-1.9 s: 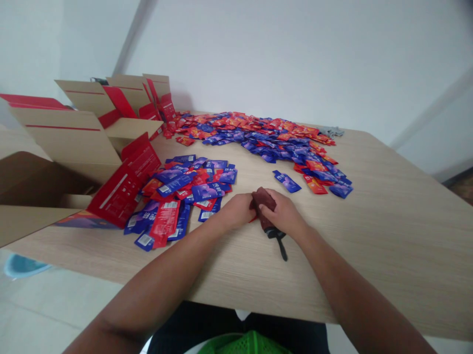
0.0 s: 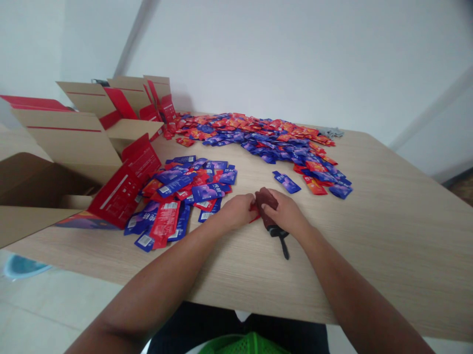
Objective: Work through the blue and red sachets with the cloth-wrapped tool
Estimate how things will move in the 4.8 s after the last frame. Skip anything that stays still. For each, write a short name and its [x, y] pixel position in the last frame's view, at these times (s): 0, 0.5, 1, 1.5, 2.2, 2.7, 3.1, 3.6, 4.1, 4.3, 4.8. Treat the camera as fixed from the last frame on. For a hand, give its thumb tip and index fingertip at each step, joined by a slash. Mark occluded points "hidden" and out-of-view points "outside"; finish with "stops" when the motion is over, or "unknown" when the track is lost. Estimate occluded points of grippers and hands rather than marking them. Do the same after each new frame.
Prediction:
right hand: [264, 205]/[261, 193] [268, 199]/[268, 184] [261, 209]/[257, 193] [264, 205]/[260, 193] [261, 207]/[258, 196] [266, 202]/[265, 194] [267, 201]/[266, 192] [261, 207]/[258, 196] [263, 205]/[261, 196] stops

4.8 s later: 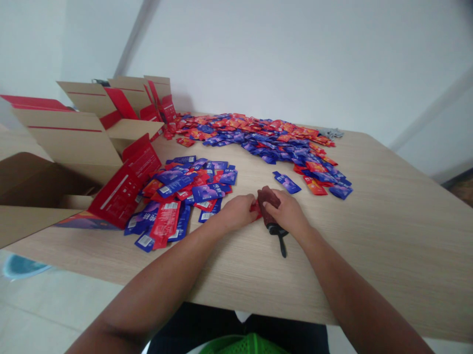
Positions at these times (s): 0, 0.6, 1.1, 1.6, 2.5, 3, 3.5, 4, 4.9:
right hand: [266, 203]/[264, 194] [270, 200]/[270, 194] [273, 199]/[273, 193] [273, 199]/[272, 191] [272, 201]/[274, 199] [270, 199]/[270, 192] [265, 205]/[265, 198] [268, 203]/[268, 198] [265, 205]/[264, 197]

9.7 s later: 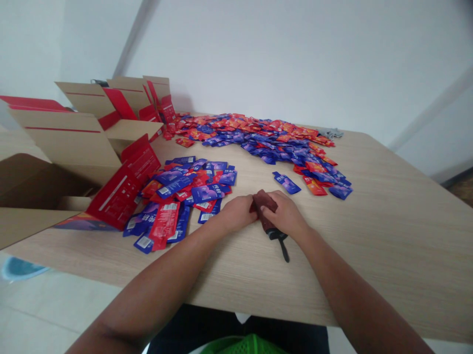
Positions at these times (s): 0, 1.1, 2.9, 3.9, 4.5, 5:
brown cloth-wrapped tool: [267, 213] [274, 208] [298, 190] [276, 211] [272, 207] [271, 214]
red sachet: hidden [258, 207] [208, 181] stops
blue sachet: [287, 183] [287, 183] [281, 174] [265, 206] [261, 208] [263, 204]
left hand: [257, 214]/[256, 210] [259, 213]/[254, 209] [293, 198]/[293, 180] [266, 227]/[266, 228] [275, 238]/[270, 224] [275, 243]/[273, 226]
right hand: [264, 206]/[263, 200] [271, 202]/[272, 199] [296, 183]/[297, 181] [273, 207]/[267, 198] [268, 203]/[264, 198] [274, 218]/[263, 204]

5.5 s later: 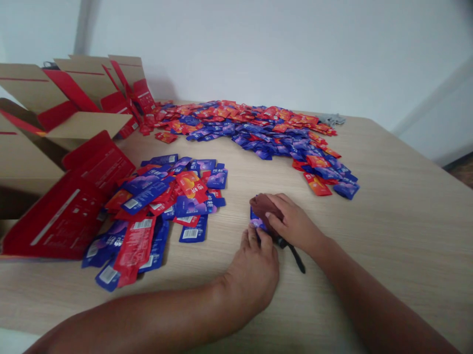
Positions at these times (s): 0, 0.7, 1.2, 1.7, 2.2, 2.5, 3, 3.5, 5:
right hand: [270, 216]/[260, 198] [270, 218]/[261, 200] [272, 218]/[260, 201] [271, 223]/[257, 208] [272, 225]/[259, 210] [274, 213]/[264, 198] [272, 219]/[260, 205] [272, 223]/[258, 210] [273, 214]/[263, 200]

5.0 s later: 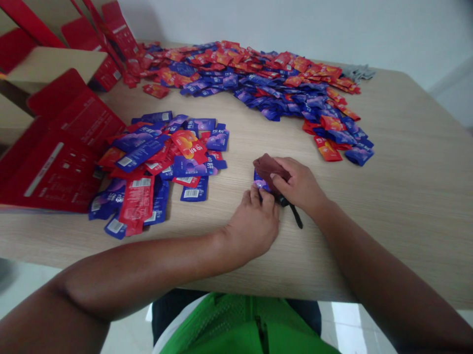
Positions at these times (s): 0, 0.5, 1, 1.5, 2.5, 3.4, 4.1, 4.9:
right hand: [275, 177]/[266, 162] [276, 175]/[269, 160] [273, 185]/[259, 170] [277, 174]/[270, 159] [279, 174]/[271, 160] [275, 178]/[266, 162] stops

